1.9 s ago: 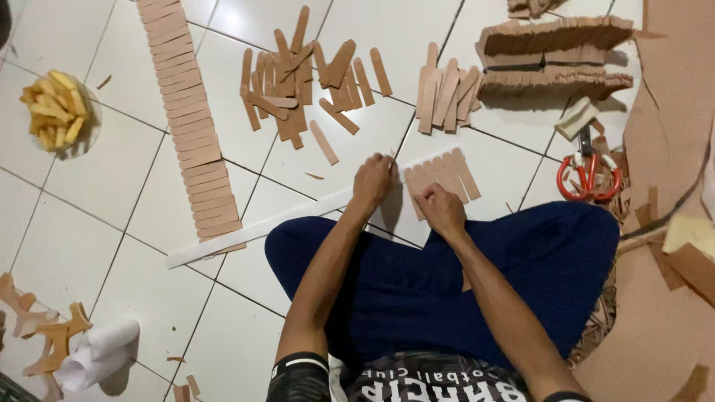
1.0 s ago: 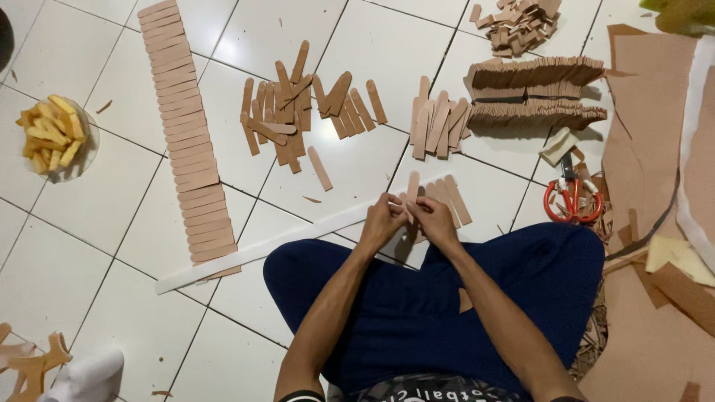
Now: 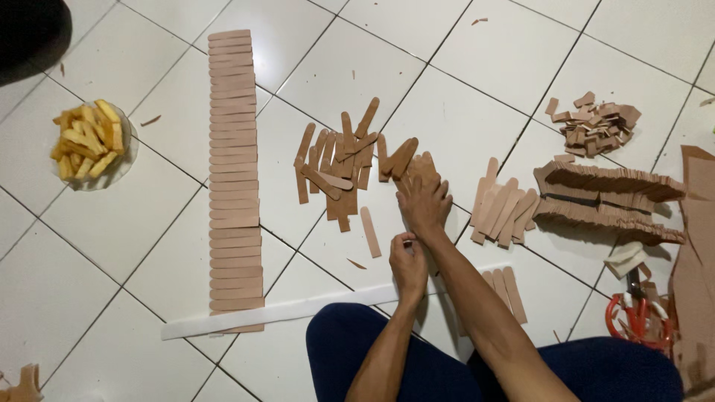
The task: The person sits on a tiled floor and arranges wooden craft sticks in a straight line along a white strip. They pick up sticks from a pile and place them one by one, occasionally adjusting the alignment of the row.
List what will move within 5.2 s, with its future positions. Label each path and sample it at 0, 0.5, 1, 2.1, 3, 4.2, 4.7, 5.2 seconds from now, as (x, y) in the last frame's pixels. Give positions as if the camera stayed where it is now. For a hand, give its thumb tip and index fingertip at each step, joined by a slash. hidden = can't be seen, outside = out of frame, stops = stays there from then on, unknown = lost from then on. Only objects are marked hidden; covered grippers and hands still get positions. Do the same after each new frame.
light tan craft stick: hidden hidden hidden hidden hidden hidden (427, 196) (431, 222)
light tan craft stick: hidden hidden hidden hidden hidden hidden (405, 185) (426, 250)
dark brown craft stick: (429, 168) (441, 170) (443, 182) (447, 235) (454, 232) (468, 203) stops
bunch of brown craft sticks: (414, 173) (412, 180) (421, 181) (399, 233) (415, 241) hidden hidden hidden
left hand: (414, 240)/(413, 237) (415, 244)/(412, 239) (421, 235)/(415, 232) (399, 240)/(383, 234) (416, 252)/(402, 243) (405, 166)/(382, 142) (406, 211)/(403, 173) (421, 263)/(418, 254)
right hand: (397, 195)/(417, 177) (426, 192)/(431, 182) (428, 198)/(435, 201) (448, 252)/(453, 249) (430, 250)/(446, 252) (507, 290)/(511, 283) (479, 287)/(480, 281) (459, 287)/(459, 276)

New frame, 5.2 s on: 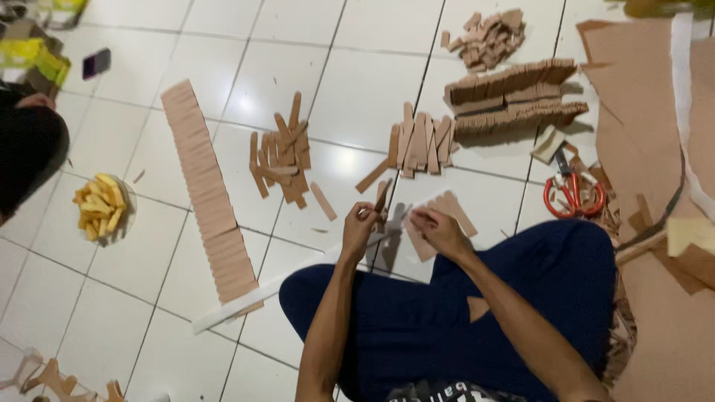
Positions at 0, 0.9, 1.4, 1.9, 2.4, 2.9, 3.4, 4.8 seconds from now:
light tan craft stick: (373, 175) (373, 175) (363, 184) (361, 190) (361, 190) (361, 190) (361, 190) (445, 236)
light tan craft stick: (380, 201) (430, 217) (434, 214) (446, 209) (439, 228) (415, 236) stops
left hand: (378, 213)/(375, 207) (348, 192)/(334, 186) (364, 195)/(362, 193) (401, 231)/(399, 210) (395, 227)/(394, 209) (396, 237)/(400, 224) (396, 237)/(400, 223) (407, 228)/(391, 212)
right hand: (415, 222)/(416, 214) (431, 217)/(429, 218) (437, 213)/(439, 211) (450, 217)/(453, 211) (436, 230)/(438, 226) (420, 237)/(423, 233) (418, 236)/(423, 234) (448, 212)/(446, 211)

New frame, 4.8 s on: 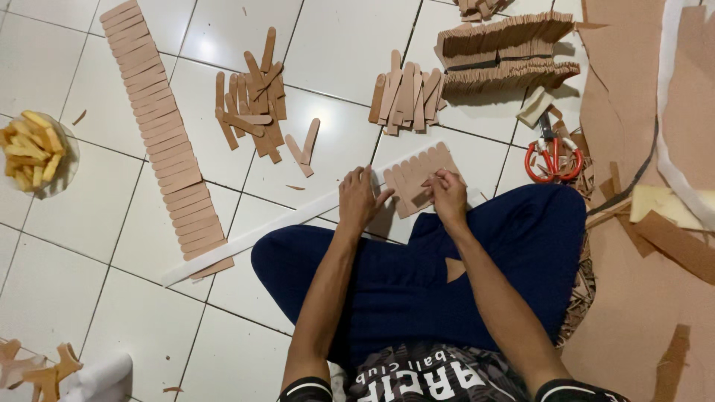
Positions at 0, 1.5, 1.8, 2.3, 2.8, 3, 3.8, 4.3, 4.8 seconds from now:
long white strip: (304, 214) (310, 208) (311, 208) (311, 208) (325, 200) (325, 200) (315, 205) stops
short row of tan craft sticks: (420, 176) (434, 176) (433, 177) (433, 178) (432, 171) (432, 171) (432, 171) (438, 168) (438, 169)
light tan craft stick: (311, 141) (311, 141) (311, 141) (311, 141) (311, 140) (312, 147) (435, 170) (397, 192) (396, 191)
light tan craft stick: (425, 197) (396, 196) (397, 196) (395, 196) (395, 194) (395, 194) hidden hidden hidden
left hand: (387, 188)/(371, 171) (377, 199)/(381, 186) (377, 198)/(381, 186) (385, 203)/(391, 178) (312, 151)/(310, 145) (323, 161)/(316, 153) (373, 182)/(373, 169) (378, 191)/(381, 179) (376, 190)/(380, 180)
right hand: (429, 173)/(427, 172) (400, 199)/(405, 196) (400, 198)/(405, 196) (400, 199)/(407, 199) (399, 196)/(406, 196) (400, 195)/(406, 195) (424, 180)/(428, 172) (401, 193)/(404, 189) (401, 193)/(403, 190)

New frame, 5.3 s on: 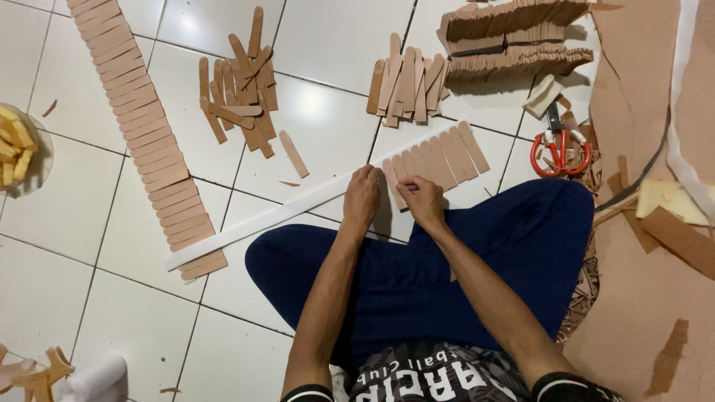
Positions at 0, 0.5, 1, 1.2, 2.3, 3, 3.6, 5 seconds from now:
light tan craft stick: (293, 153) (293, 153) (343, 154) (408, 178) (393, 184) stops
left hand: (374, 185)/(381, 170) (377, 181)/(382, 165) (350, 166)/(349, 158) (395, 191)/(390, 181) (369, 185)/(375, 171) (369, 185)/(375, 172) (374, 188)/(386, 167) (381, 187)/(383, 167)
right hand: (398, 185)/(402, 182) (399, 184)/(405, 184) (401, 176)/(403, 175) (409, 173)/(408, 175) (397, 182)/(399, 178) (396, 181)/(399, 179) (397, 182)/(400, 179) (418, 180)/(420, 176)

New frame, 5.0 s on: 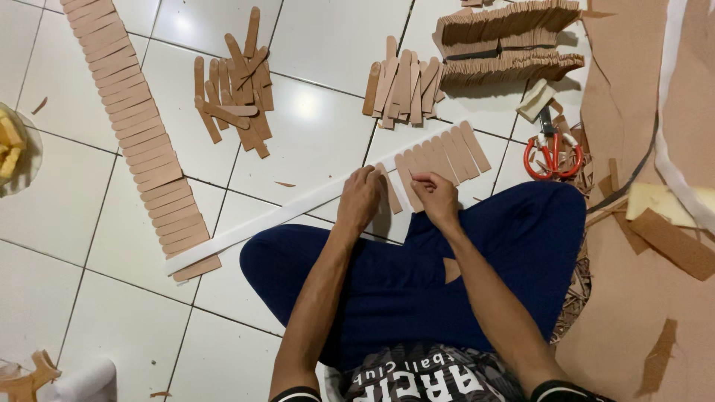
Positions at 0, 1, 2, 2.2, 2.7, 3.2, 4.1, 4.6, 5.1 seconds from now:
bunch of brown craft sticks: (255, 134) (255, 134) (255, 134) (255, 134) (252, 127) (262, 123) (383, 173) (384, 171) (391, 159)
left hand: (376, 189)/(378, 169) (373, 200)/(378, 176) (384, 193)/(389, 167) (382, 185)/(387, 162) (276, 129)/(241, 127) (277, 125)/(266, 126) (380, 180)/(385, 182) (384, 177)/(389, 176) (381, 174)/(386, 171)
right hand: (413, 182)/(415, 178) (399, 181)/(409, 180) (400, 181)/(409, 182) (397, 176)/(410, 178) (403, 179)/(415, 180) (401, 181)/(413, 183) (392, 178)/(391, 174) (392, 180)/(392, 174) (398, 158)/(404, 147)

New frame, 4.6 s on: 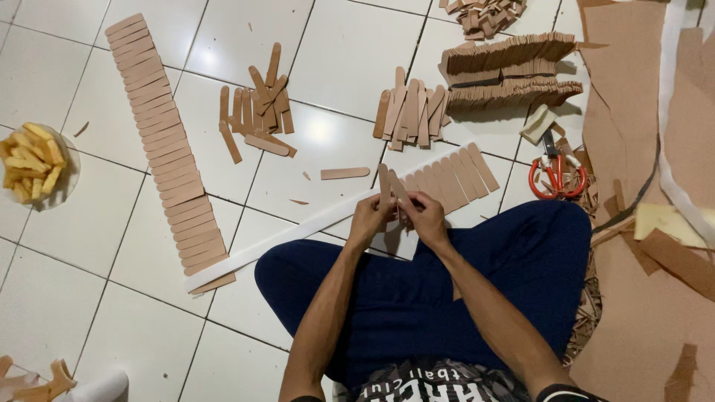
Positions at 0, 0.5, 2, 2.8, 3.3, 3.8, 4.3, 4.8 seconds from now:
pale craft stick: (267, 145) (267, 145) (267, 145) (267, 145) (293, 163) (384, 207) (410, 189) (411, 179)
left hand: (394, 198)/(398, 198) (391, 195)/(396, 192) (393, 200)/(389, 194) (325, 159)/(317, 146) (320, 164)/(314, 161) (372, 181)/(364, 173) (288, 149)/(284, 144) (290, 162)/(275, 153)
right hand: (401, 201)/(401, 195) (407, 180)/(412, 170) (404, 211)/(404, 203) (410, 176)/(416, 167) (405, 194)/(408, 192) (392, 212)/(391, 208) (416, 193)/(415, 191) (420, 164)/(424, 159)

